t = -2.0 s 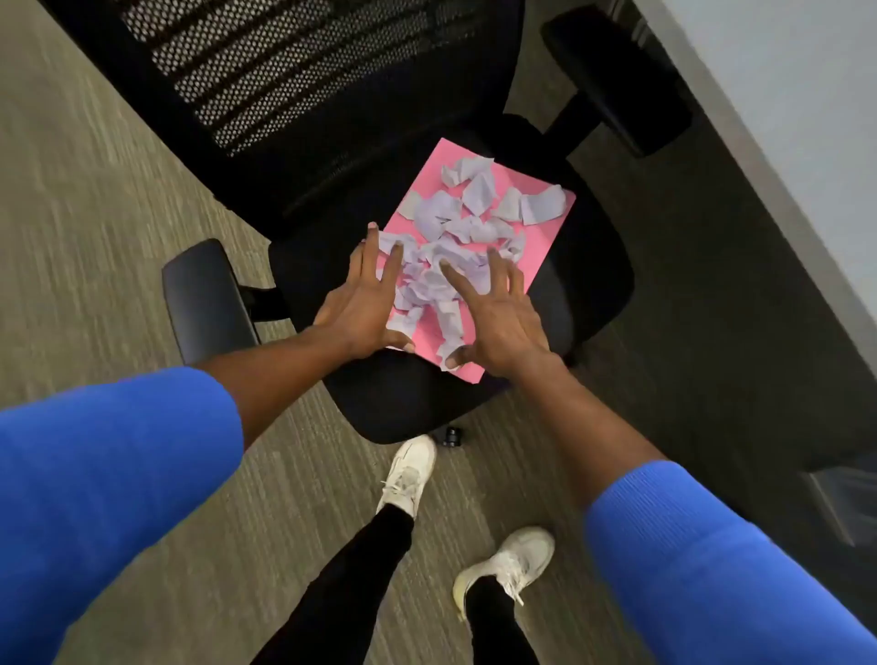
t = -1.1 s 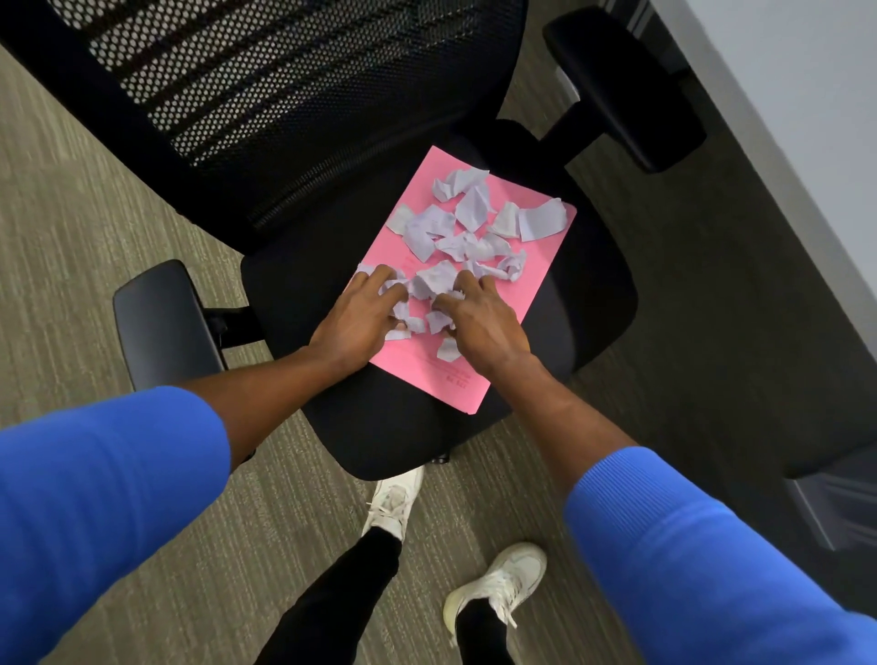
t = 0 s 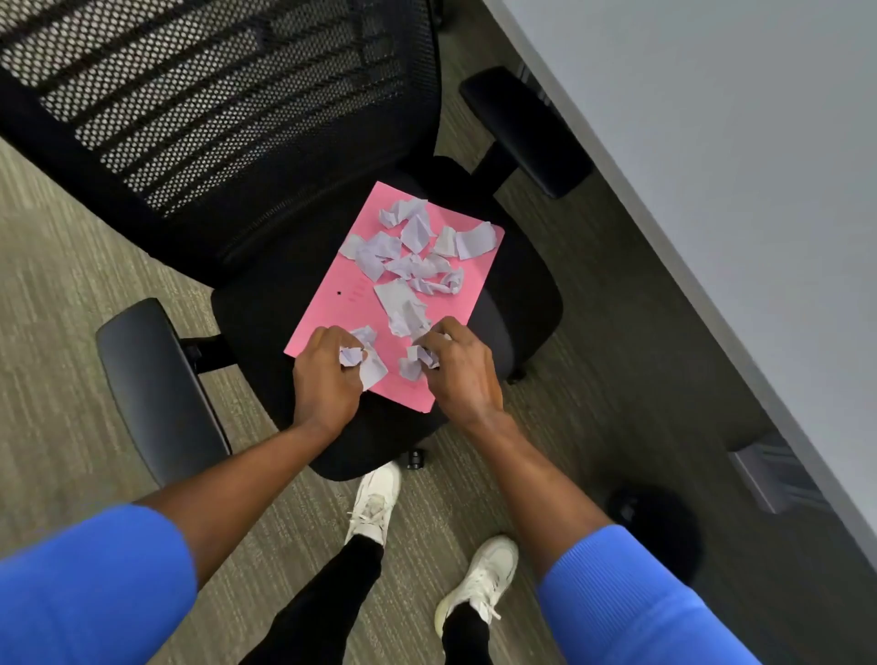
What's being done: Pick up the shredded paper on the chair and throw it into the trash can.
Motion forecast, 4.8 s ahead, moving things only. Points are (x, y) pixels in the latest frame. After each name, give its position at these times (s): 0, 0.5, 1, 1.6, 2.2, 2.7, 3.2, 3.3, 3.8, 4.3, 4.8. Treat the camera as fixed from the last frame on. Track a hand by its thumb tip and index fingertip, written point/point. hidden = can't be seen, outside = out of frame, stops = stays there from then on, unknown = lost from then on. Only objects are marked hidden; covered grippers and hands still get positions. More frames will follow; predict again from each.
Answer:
bunch of white paper scraps: (362, 358) (475, 431) (618, 519) (674, 550) (662, 541) hidden hidden hidden hidden hidden hidden
bunch of white paper scraps: (418, 351) (534, 445) (649, 556) (694, 562) (675, 548) hidden hidden hidden hidden hidden hidden
bunch of white paper scraps: (377, 255) (377, 255) (377, 255) (377, 255) (377, 255) (377, 255) (377, 255) (377, 255) (377, 255) (383, 266) (380, 276)
bunch of white paper scraps: (448, 256) (448, 256) (448, 256) (448, 256) (448, 256) (448, 256) (448, 256) (448, 256) (448, 256) (440, 252) (432, 274)
left hand: (354, 359)/(355, 353) (458, 437)/(468, 430) (597, 520)/(607, 509) (663, 542)/(666, 538) (662, 563)/(658, 541) (621, 527)/(611, 519) (517, 431)/(511, 425) (486, 395)/(470, 375) (426, 327)/(366, 270) (401, 307)/(387, 270) (394, 313)/(393, 288)
right hand: (430, 359)/(421, 340) (537, 469)/(538, 456) (647, 585)/(644, 564) (695, 579)/(693, 564) (681, 556)/(691, 545) (646, 527)/(655, 500) (544, 436)/(557, 400) (517, 412)/(538, 373) (435, 305)/(479, 245) (406, 285)/(432, 225) (430, 282)/(429, 274)

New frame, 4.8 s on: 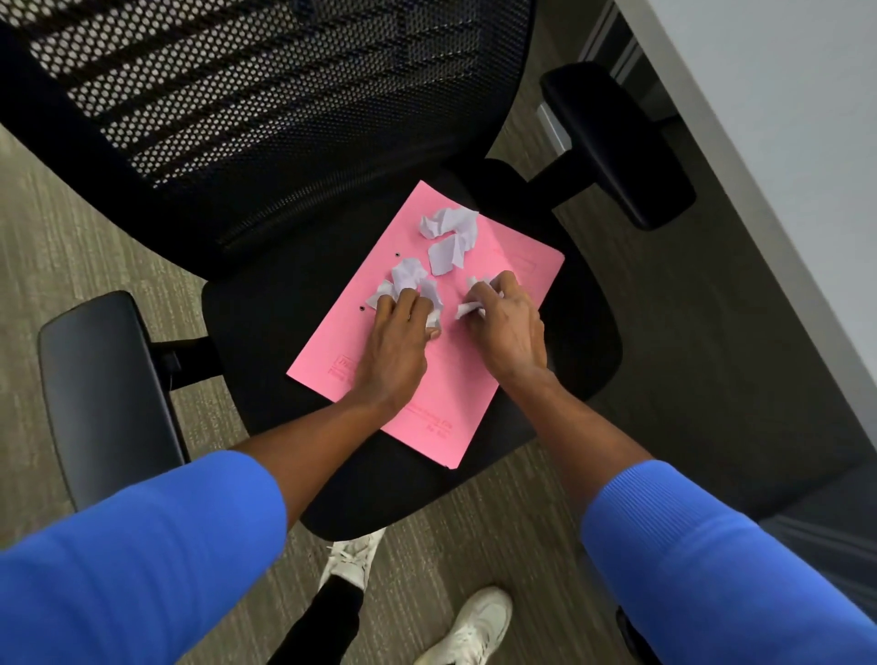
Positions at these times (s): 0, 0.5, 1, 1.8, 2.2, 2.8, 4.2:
bunch of white paper scraps: (410, 291) (423, 326) (525, 440) (690, 633) (703, 634) (687, 618) hidden
bunch of white paper scraps: (474, 298) (503, 361) (576, 466) outside outside hidden hidden
left hand: (424, 339)/(427, 309) (404, 352)/(420, 332) (518, 457)/(525, 460) (692, 651)/(695, 642) (707, 646)/(699, 631) (698, 640)/(685, 604) (434, 356)/(391, 288)
right hand: (475, 308)/(473, 299) (506, 371)/(499, 355) (579, 482)/(575, 465) outside outside outside/(722, 656) (522, 392)/(553, 331)

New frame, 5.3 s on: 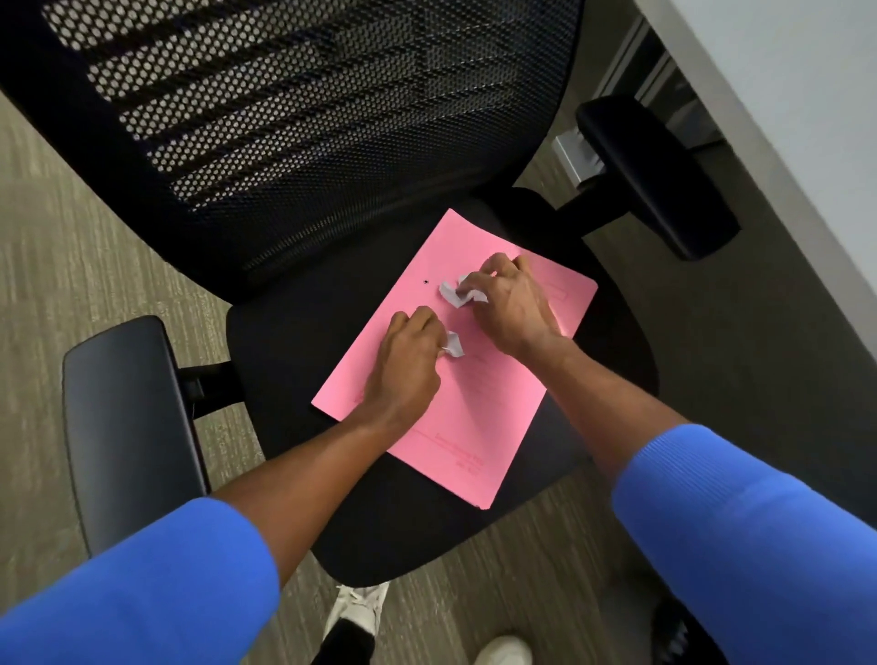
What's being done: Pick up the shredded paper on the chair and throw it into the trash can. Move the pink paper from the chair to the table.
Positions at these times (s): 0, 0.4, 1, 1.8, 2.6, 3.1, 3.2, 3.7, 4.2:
bunch of white paper scraps: (451, 344) (472, 370) (678, 553) outside outside hidden hidden hidden hidden
bunch of white paper scraps: (463, 292) (521, 364) (688, 611) outside outside hidden hidden hidden hidden
left hand: (419, 355)/(438, 345) (447, 379)/(460, 376) (665, 554)/(667, 555) outside outside (675, 622)/(662, 608) (673, 596)/(659, 597) (513, 391)/(504, 406) (384, 356)/(348, 321)
right hand: (478, 296)/(466, 286) (530, 376)/(523, 361) (681, 614)/(672, 600) outside outside (715, 652)/(716, 630) (697, 632)/(699, 604) (572, 471)/(584, 452) (512, 438)/(541, 426)

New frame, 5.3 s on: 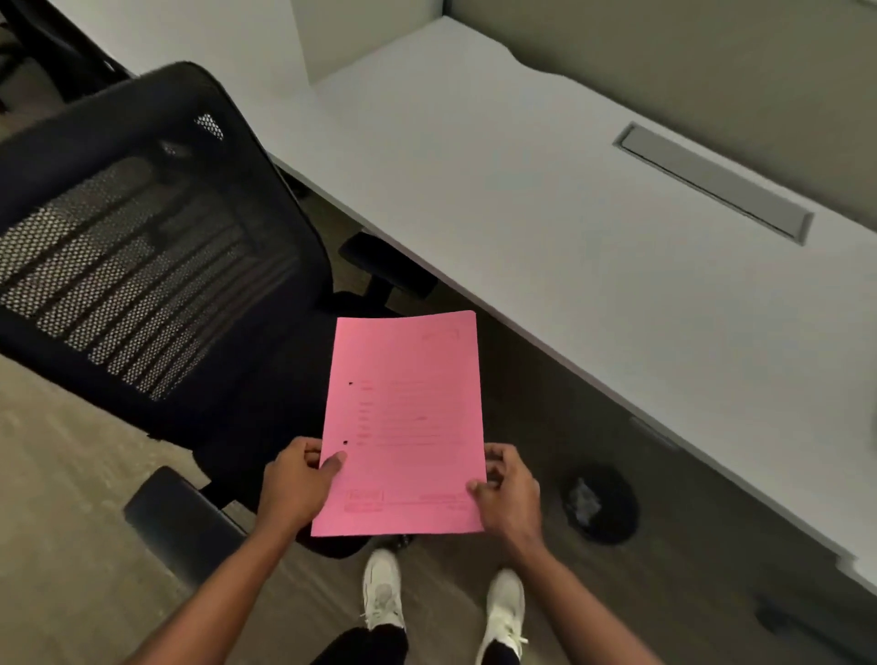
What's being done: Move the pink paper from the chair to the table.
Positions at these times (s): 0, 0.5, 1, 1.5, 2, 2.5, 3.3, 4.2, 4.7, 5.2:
pink paper folder: (403, 422) (463, 413) (554, 348) (628, 286) (618, 224) (594, 154) (574, 125) stops
left hand: (340, 451)/(327, 449) (383, 434)/(378, 423) (482, 371)/(476, 347) (562, 311)/(549, 289) (549, 242)/(545, 222) (527, 163)/(529, 149) (519, 123)/(521, 115) (525, 111)/(520, 104) (554, 115)/(549, 120) (554, 219)/(552, 223)
right hand: (471, 482)/(480, 452) (524, 495)/(544, 467) (613, 421)/(633, 400) (689, 341)/(709, 325) (670, 283)/(686, 263) (631, 201)/(647, 184) (595, 161)/(610, 147) (591, 152)/(606, 150) (602, 182)/(611, 175) (629, 257)/(630, 254)

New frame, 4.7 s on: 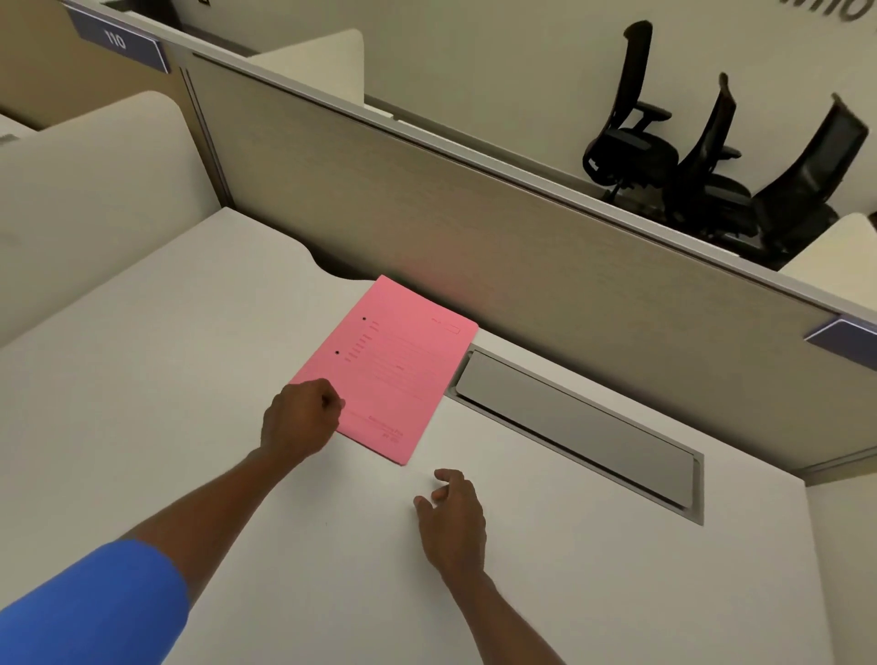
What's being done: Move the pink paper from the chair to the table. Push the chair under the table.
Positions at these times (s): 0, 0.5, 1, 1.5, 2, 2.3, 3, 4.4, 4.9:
left hand: (338, 400)/(332, 408) (325, 645)/(320, 657) outside outside outside unknown
right hand: (420, 498)/(435, 475) outside outside outside outside outside unknown

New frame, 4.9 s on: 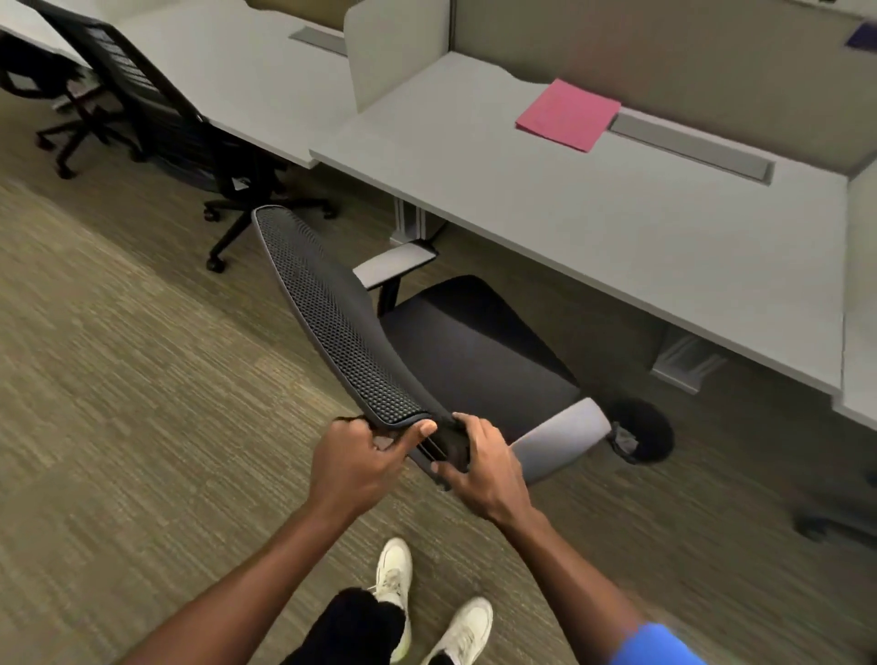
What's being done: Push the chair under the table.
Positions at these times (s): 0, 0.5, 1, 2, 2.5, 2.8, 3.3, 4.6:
black mesh office chair: (411, 370) (419, 379) (406, 368) (488, 298) (525, 268) (531, 254) (524, 238) (527, 224)
left hand: (426, 422)/(405, 424) (347, 338)/(314, 351) (305, 312)/(306, 264) (444, 243)/(420, 213) (485, 209)/(457, 185) (495, 198)/(466, 176) (496, 195)/(467, 174) (516, 83)/(495, 80)
right hand: (438, 462)/(455, 415) (399, 426)/(444, 398) (412, 369)/(444, 395) (569, 262)/(586, 286) (603, 227)/(618, 249) (611, 216)/(624, 237) (614, 208)/(626, 232) (601, 146)/(632, 163)

